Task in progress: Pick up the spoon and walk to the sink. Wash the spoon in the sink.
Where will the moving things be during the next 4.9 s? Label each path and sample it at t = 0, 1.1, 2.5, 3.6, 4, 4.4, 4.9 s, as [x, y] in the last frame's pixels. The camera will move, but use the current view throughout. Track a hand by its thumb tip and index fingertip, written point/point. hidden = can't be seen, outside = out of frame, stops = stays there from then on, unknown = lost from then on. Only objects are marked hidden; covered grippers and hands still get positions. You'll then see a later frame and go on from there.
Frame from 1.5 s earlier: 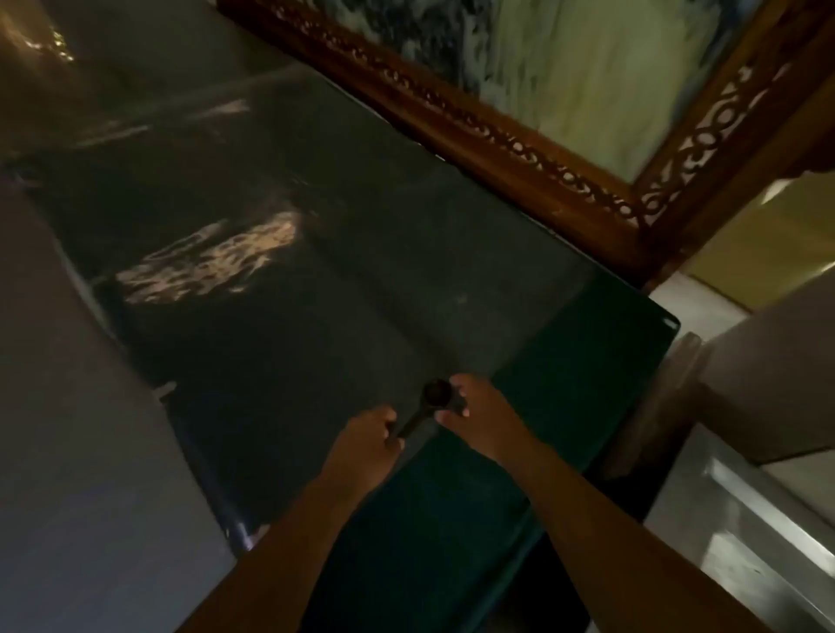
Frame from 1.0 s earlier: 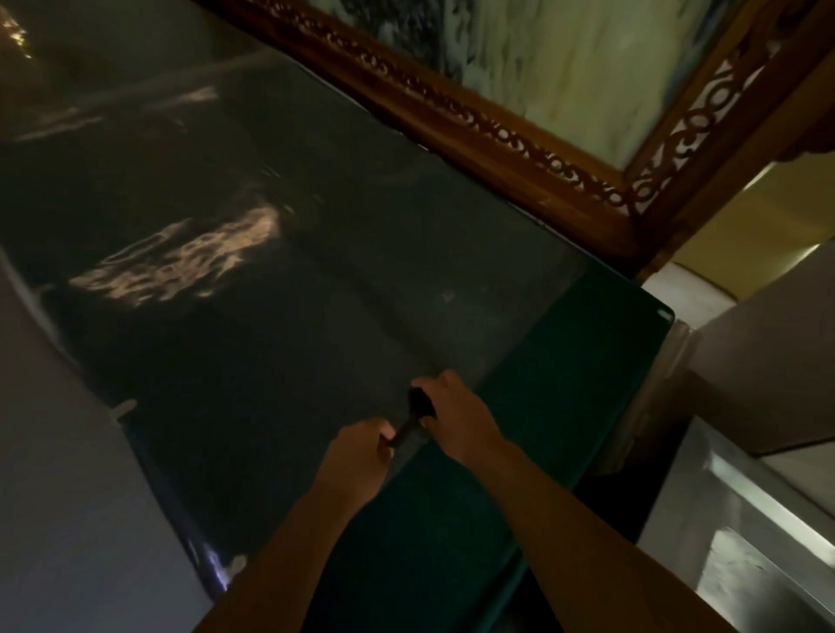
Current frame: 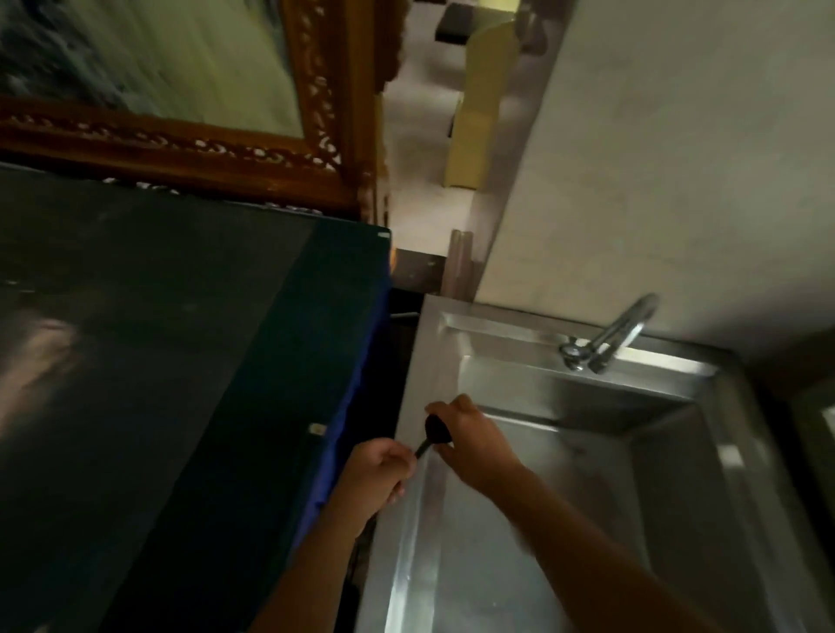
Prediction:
dark long-handled spoon: [427, 442] [563, 413] [561, 404] [563, 393] [559, 406] [584, 376] [632, 362]
chrome faucet handle: [570, 348] [599, 349] [591, 336] [590, 351] stops
left hand: [406, 468]/[416, 467] [548, 423]/[552, 429] [545, 414]/[553, 418] [555, 423]/[560, 418] [538, 437]/[553, 434] [562, 399]/[575, 392] [582, 378]/[587, 388]
right hand: [437, 440]/[428, 408] [596, 370]/[583, 361] [570, 357]/[561, 362] [578, 361]/[567, 360] [589, 387]/[568, 383] [609, 354]/[588, 347] [681, 344]/[663, 332]

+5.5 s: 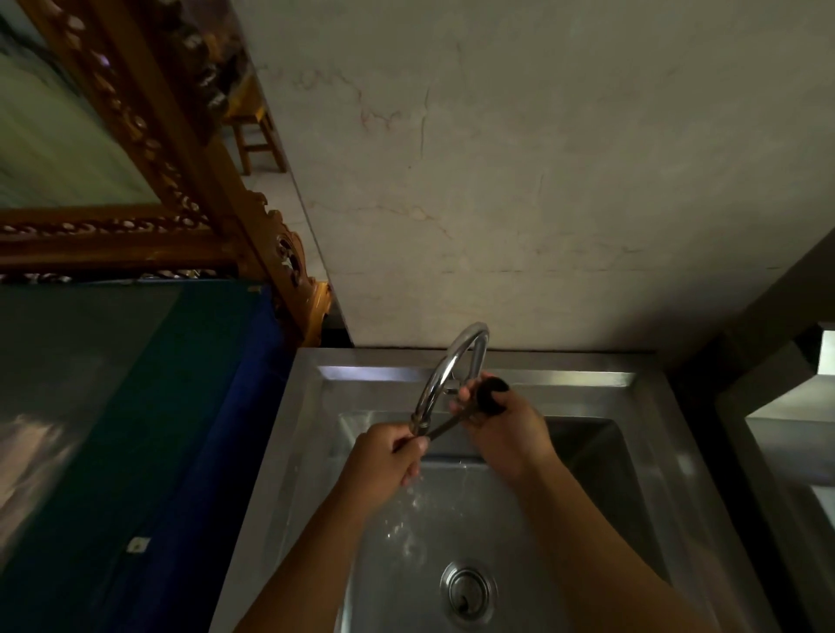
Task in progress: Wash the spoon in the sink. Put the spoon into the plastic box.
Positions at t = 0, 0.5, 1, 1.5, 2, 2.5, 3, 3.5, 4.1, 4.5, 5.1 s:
dark long-handled spoon: [458, 416] [399, 455] [397, 474] [404, 468] [405, 465] [405, 467] [413, 480] [425, 546] [426, 572] outside outside
left hand: [423, 439]/[423, 459] [375, 472]/[370, 504] [380, 503]/[382, 521] [385, 500]/[383, 533] [387, 495]/[398, 505] [388, 496]/[400, 504] [390, 518]/[397, 532] [393, 577]/[395, 572] [373, 612]/[376, 600] outside outside
right hand: [489, 389]/[474, 375] [410, 428]/[409, 423] [413, 431]/[406, 430] [426, 427]/[414, 425] unknown

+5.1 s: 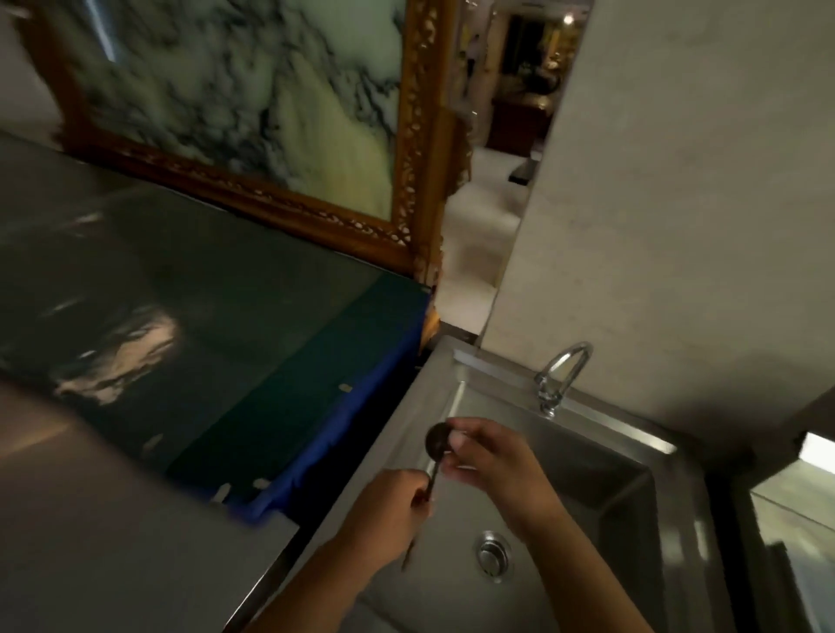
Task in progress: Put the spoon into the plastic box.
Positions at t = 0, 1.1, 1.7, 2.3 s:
dark long-handled spoon: [432, 474] outside outside outside
left hand: [435, 498]/[429, 506] outside outside outside
right hand: [454, 441]/[449, 428] outside outside outside

